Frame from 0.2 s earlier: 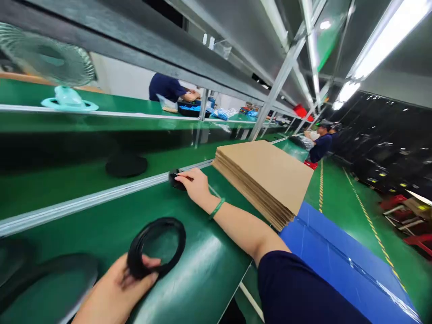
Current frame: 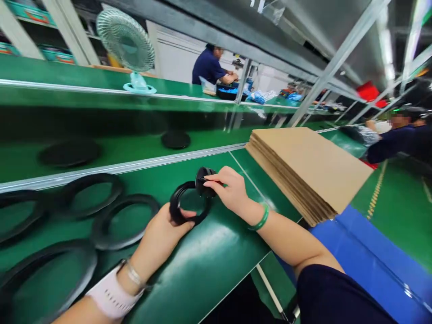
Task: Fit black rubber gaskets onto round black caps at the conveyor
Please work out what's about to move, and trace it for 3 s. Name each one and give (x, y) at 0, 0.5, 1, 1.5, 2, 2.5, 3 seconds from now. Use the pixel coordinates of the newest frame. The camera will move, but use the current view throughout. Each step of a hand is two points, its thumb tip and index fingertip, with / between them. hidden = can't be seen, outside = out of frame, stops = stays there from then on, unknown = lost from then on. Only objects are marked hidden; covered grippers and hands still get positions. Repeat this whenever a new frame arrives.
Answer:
black rubber ring gasket: (190, 203) (187, 203) (188, 202) (188, 204) (188, 205) (189, 210) (200, 159)
round black cap: (206, 183) (189, 199) (191, 198) (192, 200) (190, 201) (189, 207) (198, 157)
left hand: (196, 220)/(187, 210) (196, 219)/(182, 206) (196, 219)/(181, 208) (197, 221)/(180, 209) (197, 221)/(177, 206) (189, 209)/(181, 207) (188, 207)/(178, 199)
right hand: (205, 179)/(202, 179) (192, 204)/(188, 205) (191, 203)/(191, 204) (194, 204)/(186, 199) (197, 189)/(195, 182) (189, 206)/(193, 195) (199, 159)/(202, 153)

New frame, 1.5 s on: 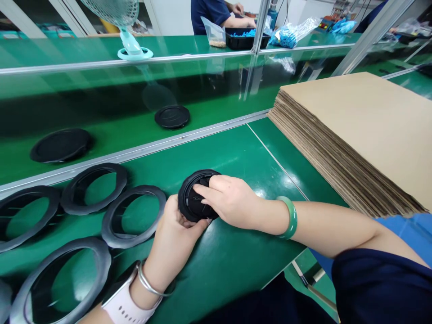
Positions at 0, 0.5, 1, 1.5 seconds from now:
black rubber ring gasket: (200, 195) (201, 196) (201, 203) (210, 135)
round black cap: (201, 195) (201, 196) (201, 203) (210, 135)
left hand: (212, 215)/(193, 199) (212, 215)/(190, 195) (201, 202)/(193, 197) (199, 202)/(190, 187)
right hand: (206, 196)/(197, 189) (209, 176)/(206, 167) (200, 200)/(205, 183) (209, 137)/(213, 127)

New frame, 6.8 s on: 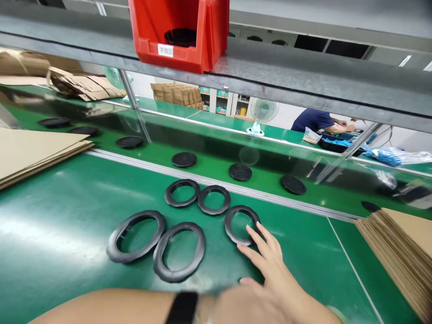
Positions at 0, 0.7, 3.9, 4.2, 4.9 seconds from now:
black rubber ring gasket: (182, 193) (225, 209) hidden hidden (247, 207)
black rubber ring gasket: (214, 200) (214, 200) (214, 200) (214, 200) (284, 229)
black rubber ring gasket: (242, 225) (296, 252) (326, 293) stops
right hand: (244, 276)/(239, 246) (287, 217)/(281, 207) (303, 203)/(303, 201) (296, 203)/(298, 198) (281, 217)/(278, 209)

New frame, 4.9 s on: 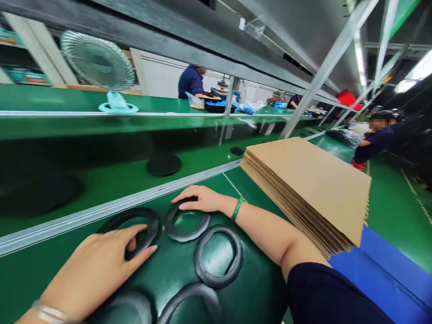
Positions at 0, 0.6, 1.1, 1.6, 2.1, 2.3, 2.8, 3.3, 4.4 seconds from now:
black rubber ring gasket: (130, 230) (123, 210) (135, 209) (139, 207) (129, 208) stops
round black cap: (237, 151) (237, 151) (229, 154) (215, 157) (131, 207) (132, 206) (133, 207) (132, 207) (130, 209)
black rubber ring gasket: (187, 219) (169, 255) stops
left hand: (154, 244)/(147, 231) (114, 218)/(121, 210) (140, 229)/(136, 218) (141, 227)/(131, 217) (141, 225)/(128, 206) (140, 225)/(124, 207) (141, 224)/(126, 206) (141, 223)/(124, 206) (127, 212)/(120, 205)
right hand: (179, 209)/(172, 204) (220, 162)/(216, 157) (225, 153)/(228, 152) (215, 154)/(216, 155) (132, 209)/(132, 208) (133, 211)/(133, 209) (134, 210)/(135, 208) (135, 209)/(125, 203) (133, 200)/(141, 195)

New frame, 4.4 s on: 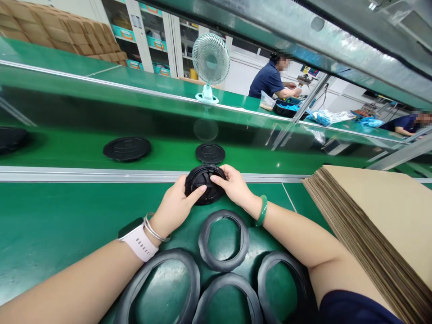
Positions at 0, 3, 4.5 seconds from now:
black rubber ring gasket: (206, 184) hidden (265, 159)
round black cap: (206, 184) hidden (265, 159)
black rubber ring gasket: (223, 240) (222, 247) (209, 233)
black rubber ring gasket: (283, 288) hidden (258, 267)
left hand: (205, 185)/(199, 177) (186, 248)/(198, 219) (211, 233)/(218, 207)
right hand: (211, 177)/(215, 175) (240, 280)/(217, 224) (238, 255)/(224, 230)

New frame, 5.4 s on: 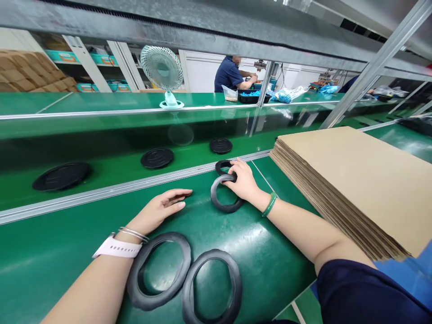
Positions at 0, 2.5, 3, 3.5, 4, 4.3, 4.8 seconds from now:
black rubber ring gasket: (225, 167) (247, 167) (251, 165) (246, 168) (244, 168) (220, 178) (226, 181)
black rubber ring gasket: (227, 193) (234, 198) (227, 186) (228, 193) (225, 195) (249, 194) hidden
right hand: (223, 183)/(230, 177) (231, 190)/(237, 178) (234, 180)/(233, 168) (244, 167)/(240, 167) (228, 188)/(237, 173) (242, 184)/(229, 185) (236, 176)/(250, 178)

